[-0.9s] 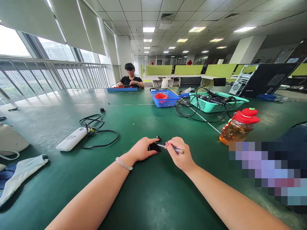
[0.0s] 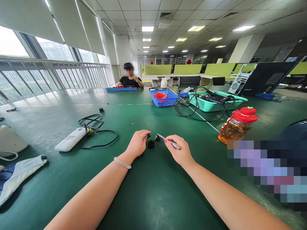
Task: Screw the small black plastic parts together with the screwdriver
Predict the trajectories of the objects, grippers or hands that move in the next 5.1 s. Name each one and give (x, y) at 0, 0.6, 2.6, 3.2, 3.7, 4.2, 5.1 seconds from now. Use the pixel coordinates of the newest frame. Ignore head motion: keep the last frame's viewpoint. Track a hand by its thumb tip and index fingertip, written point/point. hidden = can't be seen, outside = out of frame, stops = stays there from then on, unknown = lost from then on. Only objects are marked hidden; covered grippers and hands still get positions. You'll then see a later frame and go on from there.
black plastic housing: (151, 144) (150, 143) (56, 178) (58, 177) (57, 178) (57, 180) (52, 183)
left hand: (145, 138)/(151, 132) (156, 142)/(153, 134) (46, 173)/(54, 166) (48, 176)/(59, 168) (46, 178)/(57, 168) (48, 179)/(59, 169) unknown

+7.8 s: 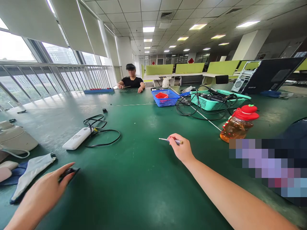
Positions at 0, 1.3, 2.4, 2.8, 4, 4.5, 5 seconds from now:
silver screwdriver: (171, 141) (165, 156) (163, 156) (163, 155) (170, 144) (168, 147) (173, 140)
black plastic housing: (69, 174) (151, 143) (151, 143) (151, 143) (152, 143) stops
left hand: (78, 168)/(80, 161) (154, 146)/(155, 137) (153, 146)/(154, 138) (153, 146)/(155, 139) (154, 147)/(155, 139) (155, 149)/(157, 141) (151, 140)/(154, 132)
right hand: (170, 137)/(168, 142) (159, 153)/(161, 157) (156, 154)/(159, 158) (158, 153)/(159, 157) (165, 141)/(166, 147) (163, 144)/(163, 150) (168, 137)/(168, 141)

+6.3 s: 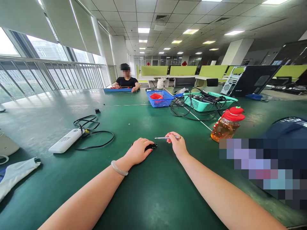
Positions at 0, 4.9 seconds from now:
black plastic housing: (150, 147) (55, 177)
left hand: (152, 150)/(155, 144) (59, 177)/(60, 168)

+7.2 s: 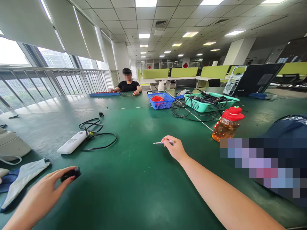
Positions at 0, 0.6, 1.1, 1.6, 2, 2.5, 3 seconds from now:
silver screwdriver: (164, 142) (164, 145) (156, 154) (154, 156) (152, 158) (151, 160) (149, 153)
right hand: (164, 140)/(163, 145) (161, 143)/(160, 147) (154, 154)/(152, 156) (152, 156)/(150, 157) (152, 159)/(150, 160) (149, 160)/(149, 161) (140, 155)/(147, 157)

